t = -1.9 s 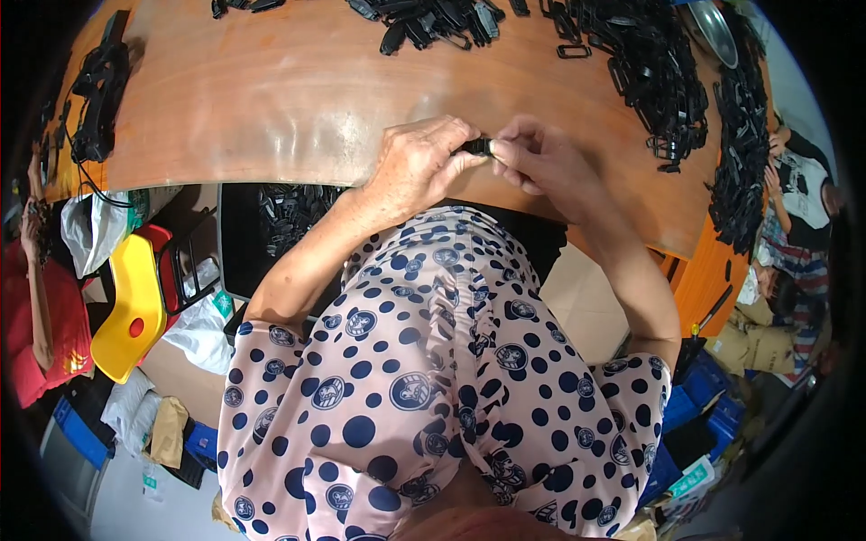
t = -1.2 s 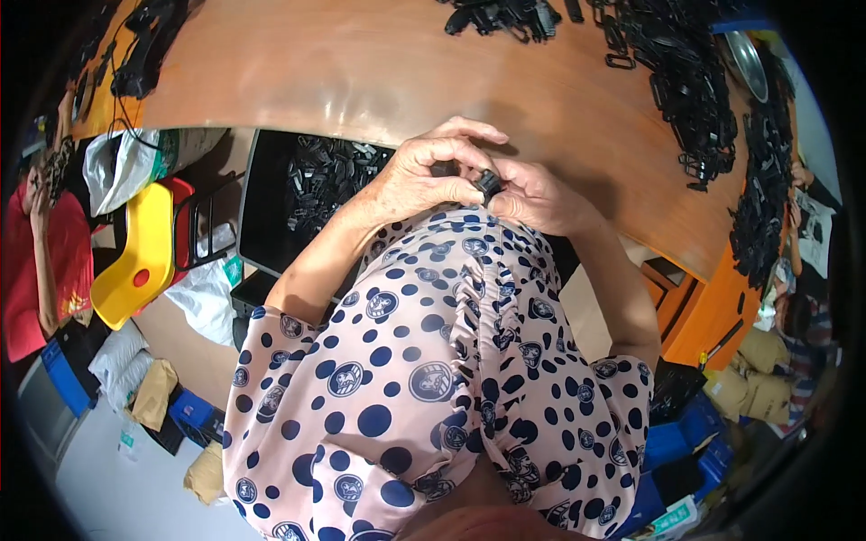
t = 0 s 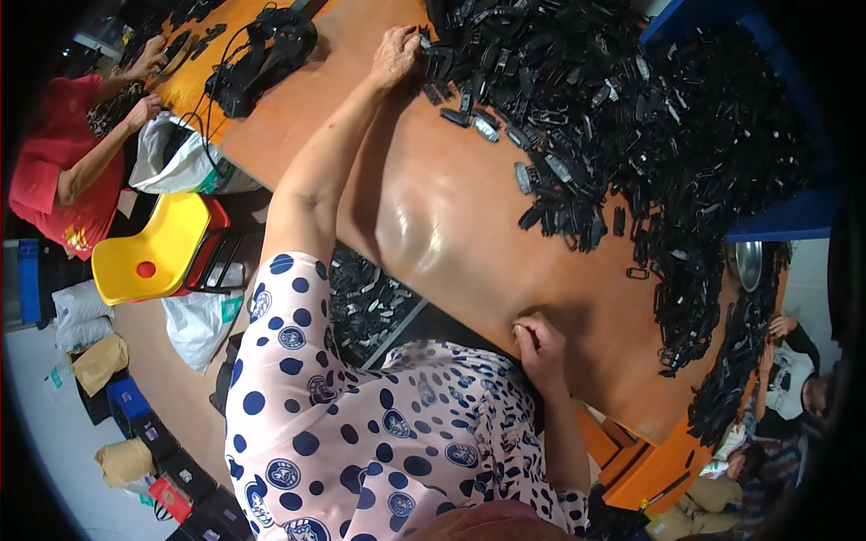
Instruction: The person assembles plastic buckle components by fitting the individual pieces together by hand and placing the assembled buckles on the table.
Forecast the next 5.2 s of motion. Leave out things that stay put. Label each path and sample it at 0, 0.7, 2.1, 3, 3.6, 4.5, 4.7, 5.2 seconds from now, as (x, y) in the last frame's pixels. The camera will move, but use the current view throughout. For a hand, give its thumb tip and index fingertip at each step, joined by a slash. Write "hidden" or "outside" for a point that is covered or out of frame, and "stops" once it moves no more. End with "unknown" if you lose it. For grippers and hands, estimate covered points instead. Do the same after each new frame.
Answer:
black buckle body: (425, 42) hidden (535, 248) (565, 302) (552, 323) (544, 294) (507, 236) (514, 258)
black buckle loop: hidden hidden (599, 303) (579, 311) (555, 325) (545, 307) hidden hidden
left hand: (417, 37)/(412, 27) (458, 60)/(450, 51) (528, 244)/(535, 231) (561, 312)/(570, 296) (545, 329)/(558, 314) (548, 294)/(552, 290) (526, 240)/(525, 233) (526, 255)/(530, 242)
right hand: (518, 327)/(519, 324) (525, 323)/(528, 320) (594, 303)/(597, 299) (587, 314)/(585, 305) (557, 325)/(555, 325) (545, 305)/(534, 306) (564, 252)/(570, 235) (580, 279)/(589, 270)

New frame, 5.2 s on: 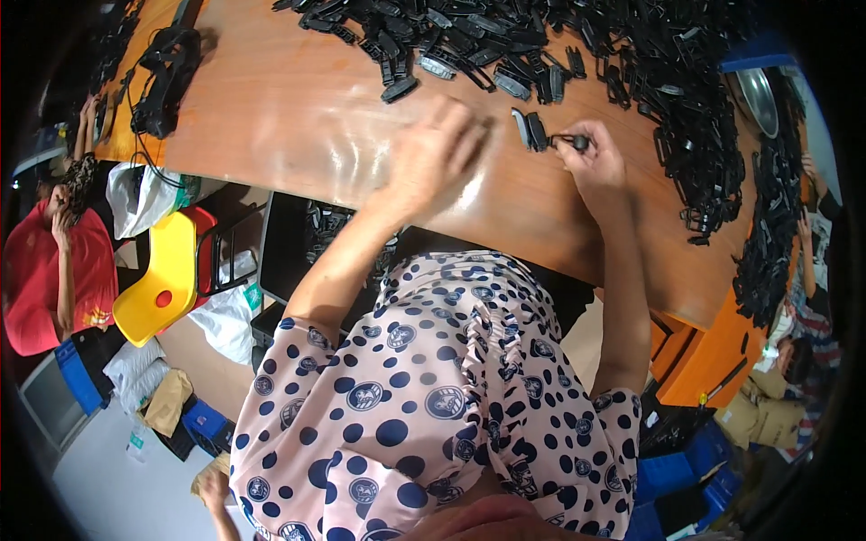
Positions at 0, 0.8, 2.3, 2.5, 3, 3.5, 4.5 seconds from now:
black buckle body: (452, 141) (478, 179) hidden hidden hidden hidden hidden
black buckle body: (399, 89) (523, 156) (558, 209) (528, 184) (459, 184) hidden hidden
black buckle loop: (570, 141) (575, 165) (553, 227) (529, 190) hidden hidden hidden
black buckle loop: (537, 131) (537, 131) (537, 131) (537, 131) (587, 156) (629, 181) hidden
left hand: (474, 134)/(472, 118) (511, 135)/(524, 134) (545, 216)/(553, 205) (536, 201)/(542, 191) (472, 136)/(470, 143) (527, 122)/(532, 101) (548, 186)/(550, 163)
right hand: (561, 146)/(569, 133) (572, 174)/(571, 154) (561, 216)/(518, 198) (538, 199)/(511, 197) (529, 134)/(535, 125) (624, 182)/(625, 168) (573, 183)/(576, 170)

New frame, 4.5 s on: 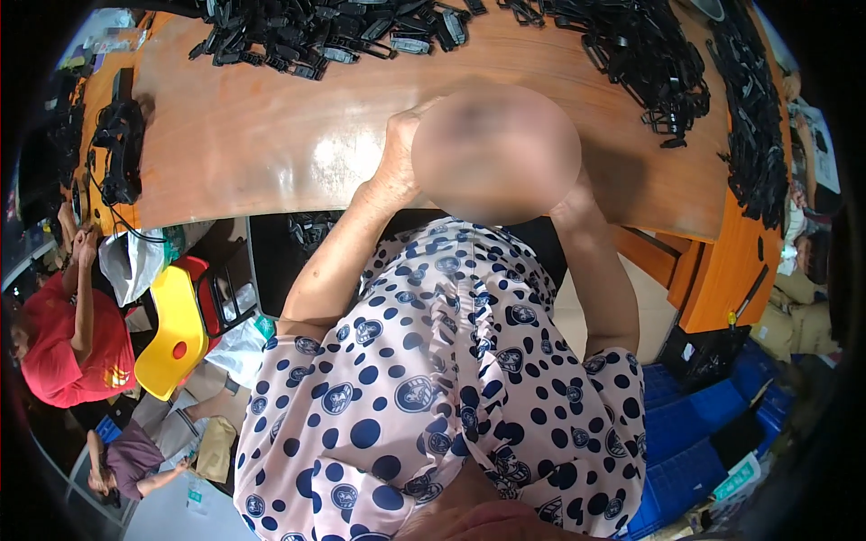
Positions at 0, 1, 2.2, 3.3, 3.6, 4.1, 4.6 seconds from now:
black buckle body: hidden hidden hidden (467, 101) (491, 125) (488, 148) (482, 166)
black buckle loop: hidden hidden hidden (509, 105) (534, 130) (520, 148) (494, 168)
left hand: (480, 136)/(474, 111) (470, 184)/(462, 169) (316, 137)/(313, 120) (473, 115)/(474, 87) (493, 143)/(495, 114) (486, 160)/(487, 133) (476, 174)/(480, 151)
right hand: (501, 122)/(501, 108) (483, 171)/(487, 170) (411, 122)/(404, 100) (529, 111)/(517, 95) (535, 137)/(534, 117) (513, 151)/(511, 139) (496, 169)/(498, 164)

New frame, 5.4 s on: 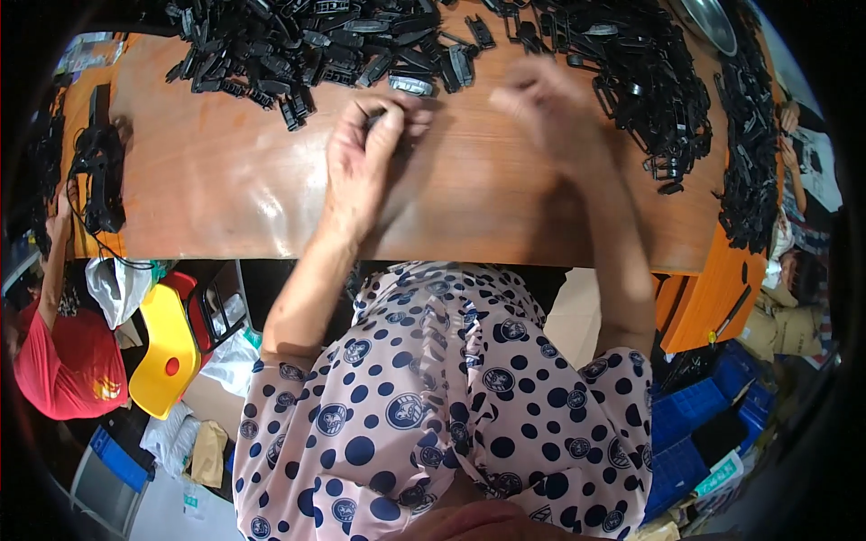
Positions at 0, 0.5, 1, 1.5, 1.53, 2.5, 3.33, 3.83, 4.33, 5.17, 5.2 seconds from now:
black buckle body: (410, 85) (448, 116) (482, 148) (484, 177) (485, 180) (435, 152) hidden hidden hidden hidden hidden
black buckle loop: hidden (547, 54) (511, 160) (503, 182) (503, 184) (452, 158) hidden hidden hidden hidden hidden
black buckle body: hidden hidden (416, 80) (416, 80) (416, 80) (416, 80) (429, 111) (522, 155) (525, 177) (483, 218) (482, 218)
black buckle loop: hidden hidden hidden hidden hidden hidden (558, 96) (552, 167) (549, 175) (497, 215) (496, 215)
left hand: (396, 109)/(403, 107) (398, 91)/(402, 77) (480, 166)/(473, 140) (485, 192)/(478, 166) (484, 195)/(477, 169) (449, 157)/(457, 149) (424, 107)/(441, 88) (515, 172)/(514, 137) (516, 187)/(516, 158) (478, 224)/(479, 202) (478, 224)/(479, 201)
right hand: (500, 99)/(505, 79) (535, 58)/(542, 41) (531, 161)/(521, 149) (517, 185)/(510, 175) (515, 188)/(509, 178) (457, 166)/(436, 184) (560, 98)/(558, 73) (569, 174)/(570, 160) (564, 180)/(567, 165) (489, 210)/(478, 210) (486, 209)/(471, 212)

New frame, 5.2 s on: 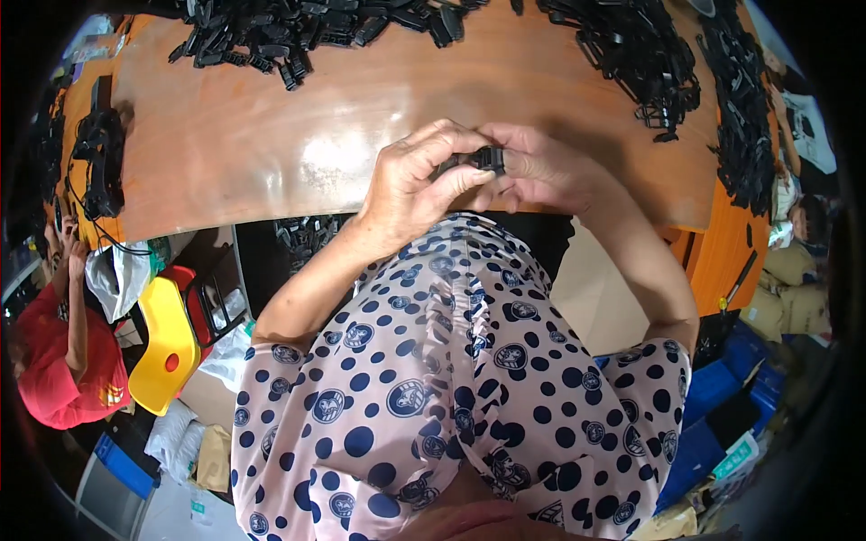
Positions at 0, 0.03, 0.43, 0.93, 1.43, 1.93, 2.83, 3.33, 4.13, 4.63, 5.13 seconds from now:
black buckle body: (484, 158) (483, 157) (351, 199) hidden hidden hidden hidden hidden hidden hidden hidden
black buckle loop: (498, 161) (497, 159) (360, 207) hidden hidden hidden hidden hidden hidden hidden hidden
black buckle body: hidden hidden hidden hidden (466, 28) (526, 105) (499, 147) (490, 113) hidden hidden hidden
black buckle loop: hidden hidden hidden outside (523, 47) (555, 112) (515, 149) (496, 136) hidden hidden hidden
black buckle body: hidden hidden hidden hidden hidden (460, 51) (460, 51) (460, 51) (465, 66) (499, 101) (512, 130)
black buckle loop: hidden hidden hidden hidden hidden hidden hidden hidden outside (538, 106) (531, 134)
left hand: (480, 170)/(479, 147) (480, 168)/(479, 146) (365, 210)/(372, 192) (311, 182)/(308, 171) (457, 37)/(455, 18) (515, 118)/(519, 84) (495, 161)/(495, 137) (490, 123)/(496, 110) (456, 76)/(454, 59) (496, 118)/(491, 93) (503, 142)/(507, 116)
right hand: (490, 154)/(479, 161) (486, 151)/(471, 162) (367, 211)/(363, 225) (541, 9)/outside (519, 60)/(519, 54) (566, 113)/(553, 105) (520, 153)/(518, 156) (511, 125)/(466, 134) (520, 10)/outside (550, 108)/(532, 99) (538, 134)/(529, 132)

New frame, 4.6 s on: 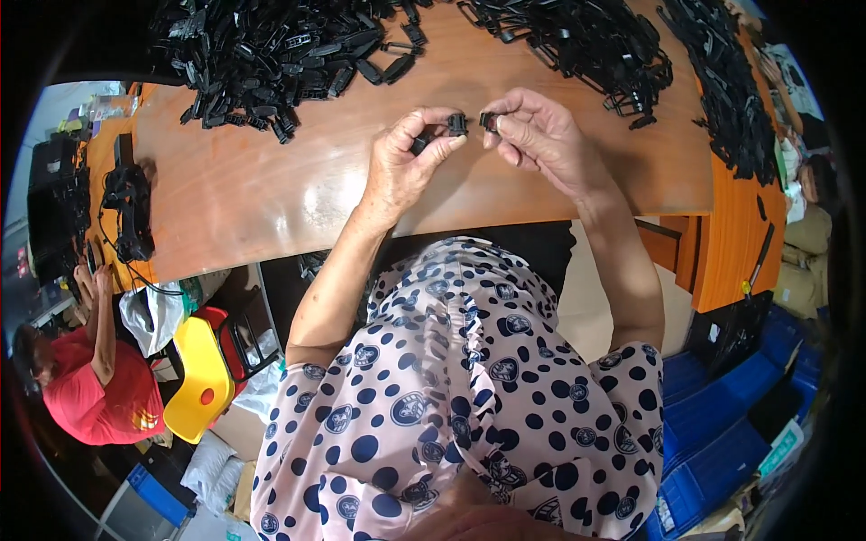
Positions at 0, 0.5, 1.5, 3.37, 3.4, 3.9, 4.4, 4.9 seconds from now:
black buckle body: (457, 124) (471, 149) (408, 111) hidden hidden hidden hidden hidden
black buckle loop: (490, 122) (490, 150) (424, 118) hidden hidden hidden hidden hidden
black buckle body: (398, 68) (398, 68) (398, 68) (480, 139) (481, 140) (460, 170) (401, 212) (335, 265)
black buckle loop: hidden hidden hidden (515, 139) (514, 141) (488, 168) (426, 208) (363, 269)
left hand: (460, 141)/(452, 119) (468, 162)/(467, 137) (422, 117)/(437, 111) (476, 156)/(472, 131) (477, 157)/(473, 132) (455, 184)/(452, 162) (411, 220)/(404, 204) (349, 271)/(343, 254)
right hand: (500, 120)/(485, 116) (494, 148)/(489, 148) (432, 122)/(422, 156) (516, 141)/(514, 130) (516, 144)/(514, 130) (487, 172)/(487, 162) (422, 211)/(431, 215) (342, 266)/(354, 265)

